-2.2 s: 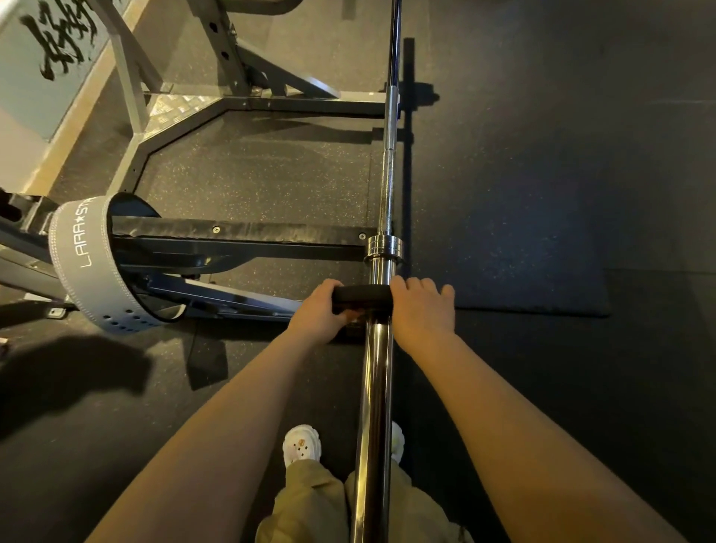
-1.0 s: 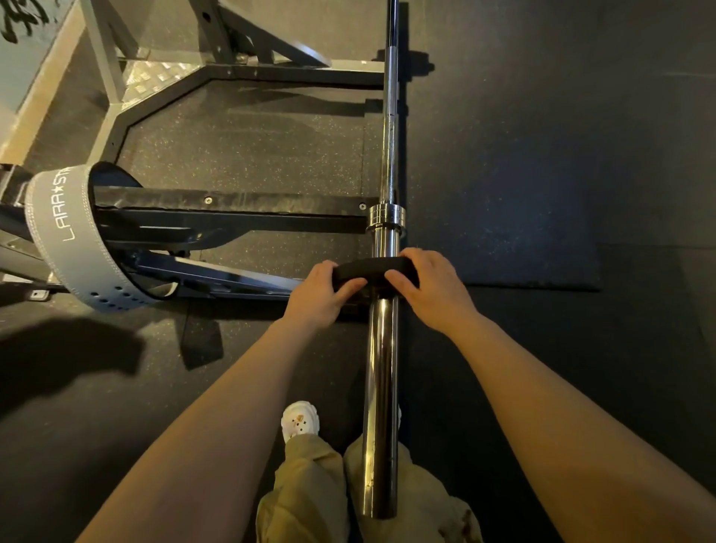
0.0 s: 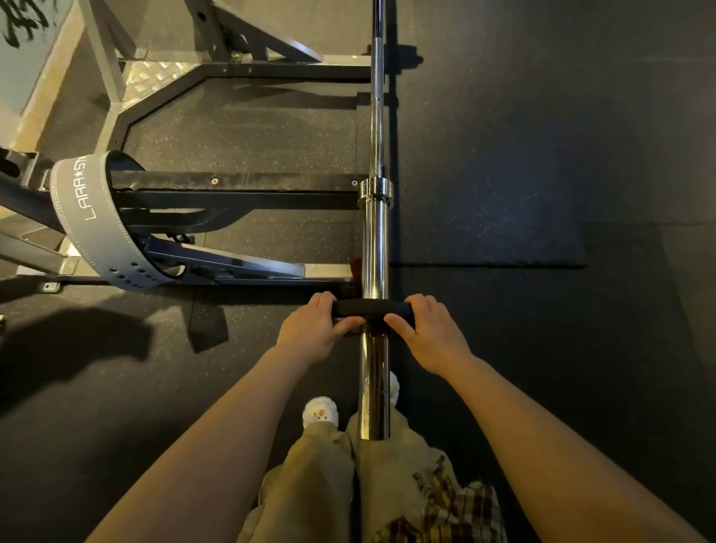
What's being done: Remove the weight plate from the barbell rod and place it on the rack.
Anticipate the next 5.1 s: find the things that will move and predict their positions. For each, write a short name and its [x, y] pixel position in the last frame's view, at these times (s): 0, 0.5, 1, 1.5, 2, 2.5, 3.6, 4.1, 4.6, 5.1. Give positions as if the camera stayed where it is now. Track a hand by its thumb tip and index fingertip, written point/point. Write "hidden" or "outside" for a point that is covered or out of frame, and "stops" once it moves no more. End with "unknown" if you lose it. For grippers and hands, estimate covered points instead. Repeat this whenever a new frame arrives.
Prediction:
small black 2.5 kg weight plate: [374, 312] [368, 382] [365, 407] [368, 427] [349, 494] [245, 462] outside outside hidden hidden
left hand: [358, 314]/[338, 304] [329, 391]/[335, 365] [324, 409]/[333, 393] [326, 424]/[333, 406] [313, 484]/[318, 471] [189, 451]/[191, 435] outside outside unknown
right hand: [388, 314]/[400, 306] [375, 401]/[394, 368] [381, 419]/[392, 399] [386, 440]/[396, 427] [372, 509]/[374, 490] [235, 465]/[264, 438] outside outside unknown

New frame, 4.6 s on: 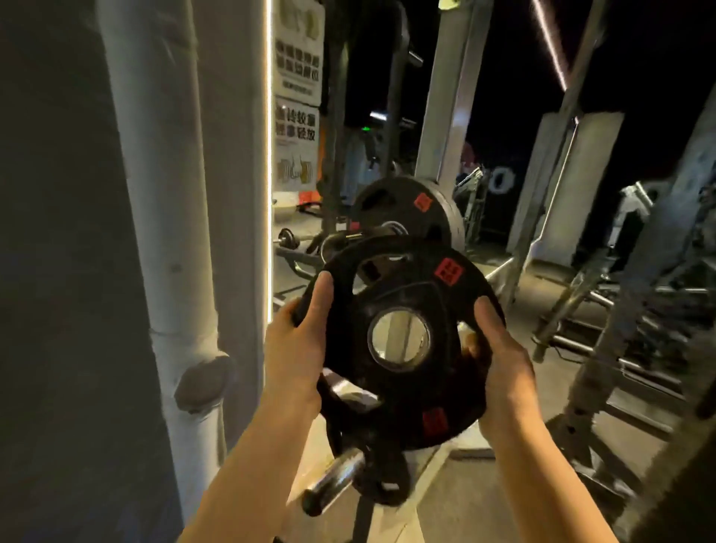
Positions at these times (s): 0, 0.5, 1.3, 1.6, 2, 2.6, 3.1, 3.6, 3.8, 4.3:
small black 2.5 kg weight plate: [399, 340] [318, 235] [332, 246] [334, 245] [342, 249] [345, 245] [353, 246] stops
left hand: [335, 274]/[346, 297] [261, 180]/[289, 205] [281, 221]/[314, 232] [290, 240]/[326, 243] [310, 273]/[335, 265] [308, 189]/[321, 209] [322, 269]/[348, 264] [310, 212]/[330, 231] [317, 204]/[333, 222] [302, 228]/[330, 234]
right hand: [476, 307]/[444, 324] [376, 194]/[376, 246] [359, 212]/[368, 232] [326, 186]/[359, 204] [302, 179]/[339, 185] [372, 255]/[395, 264] [323, 176]/[352, 177] [383, 220]/[402, 221] [384, 224]/[403, 213] [358, 179]/[369, 166]

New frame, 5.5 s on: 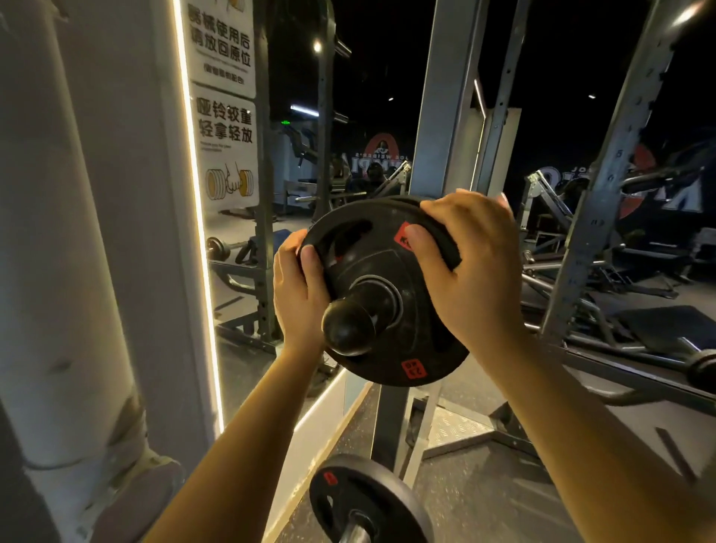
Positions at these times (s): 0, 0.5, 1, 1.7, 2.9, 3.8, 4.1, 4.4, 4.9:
small black 2.5 kg weight plate: [383, 294] [386, 296] [393, 288] [394, 281] hidden hidden hidden hidden hidden
right hand: [410, 223]/[421, 212] [345, 206]/[351, 194] [438, 233]/[438, 208] [453, 237]/[461, 214] unknown

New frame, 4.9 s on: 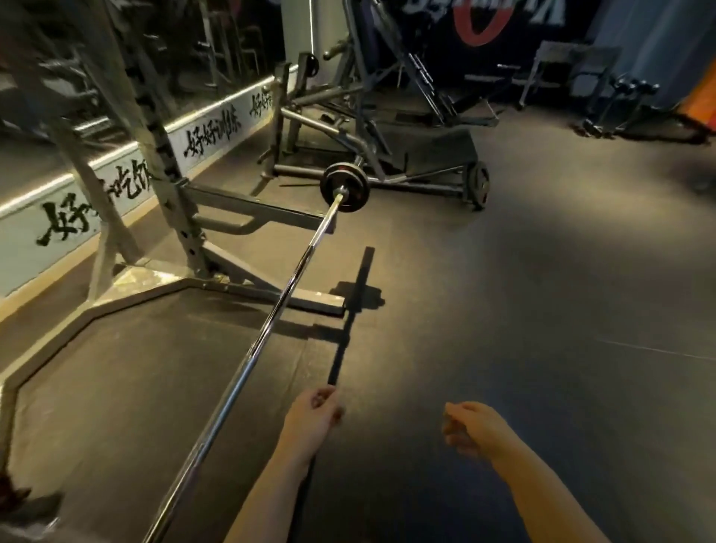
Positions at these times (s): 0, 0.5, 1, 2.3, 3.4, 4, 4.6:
left hand: [339, 399]/[342, 394] [389, 239]/[392, 240] [400, 177]/[401, 180] [358, 165]/[363, 174] [358, 164]/[367, 184] [357, 176]/[368, 195] [361, 175]/[364, 188]
right hand: [445, 412]/[444, 423] [435, 242]/[433, 248] [434, 173]/[435, 177] [358, 146]/[358, 149] [337, 160]/[329, 170] [353, 161]/[338, 175] [356, 159]/[334, 174]

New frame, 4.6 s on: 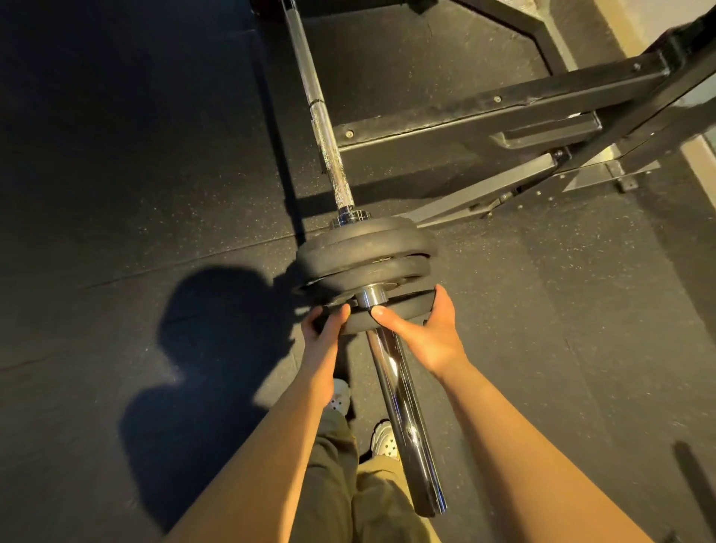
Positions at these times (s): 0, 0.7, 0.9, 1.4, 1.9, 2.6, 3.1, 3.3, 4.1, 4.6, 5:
small black 2.5 kg weight plate: [375, 316] [397, 394] [407, 412] [405, 430] [407, 433] [413, 473] [425, 500] [422, 512] outside hidden outside
left hand: [345, 311]/[326, 306] [374, 398]/[356, 388] [389, 421]/[367, 408] [380, 451]/[368, 433] [383, 460]/[373, 446] [383, 500]/[380, 482] [395, 528]/[389, 510] outside/[391, 530] outside outside unknown
right hand: [373, 309]/[428, 279] [412, 403]/[460, 361] [423, 425]/[466, 380] [427, 479]/[437, 391] [461, 438]/[448, 424] [473, 481]/[459, 465] [471, 517]/[472, 498] [476, 531]/[468, 501] outside unknown

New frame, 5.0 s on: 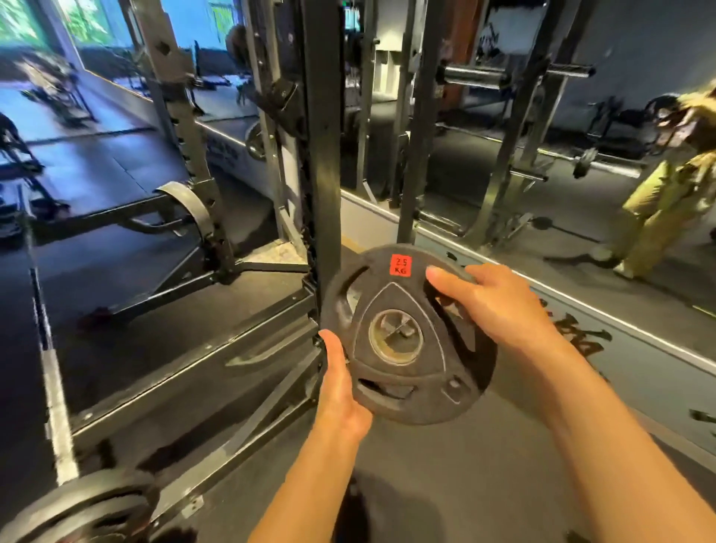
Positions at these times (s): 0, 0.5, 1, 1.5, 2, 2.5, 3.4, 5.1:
small black 2.5 kg weight plate: [403, 335] [428, 189] [516, 113] [513, 80] [504, 77] [501, 79] [493, 77] [476, 81]
left hand: [331, 325]/[367, 327] [393, 163]/[399, 180] [507, 83]/[495, 95] [515, 48]/[495, 65] [501, 61]/[491, 66] [517, 65]/[500, 73] [496, 72]/[483, 75] [505, 29]/[493, 26]
right hand: [424, 264]/[448, 306] [462, 159]/[461, 177] [554, 89]/[541, 109] [538, 65]/[528, 83] [529, 60]/[515, 74] [527, 51]/[498, 75] [514, 51]/[493, 74] [495, 89]/[486, 90]

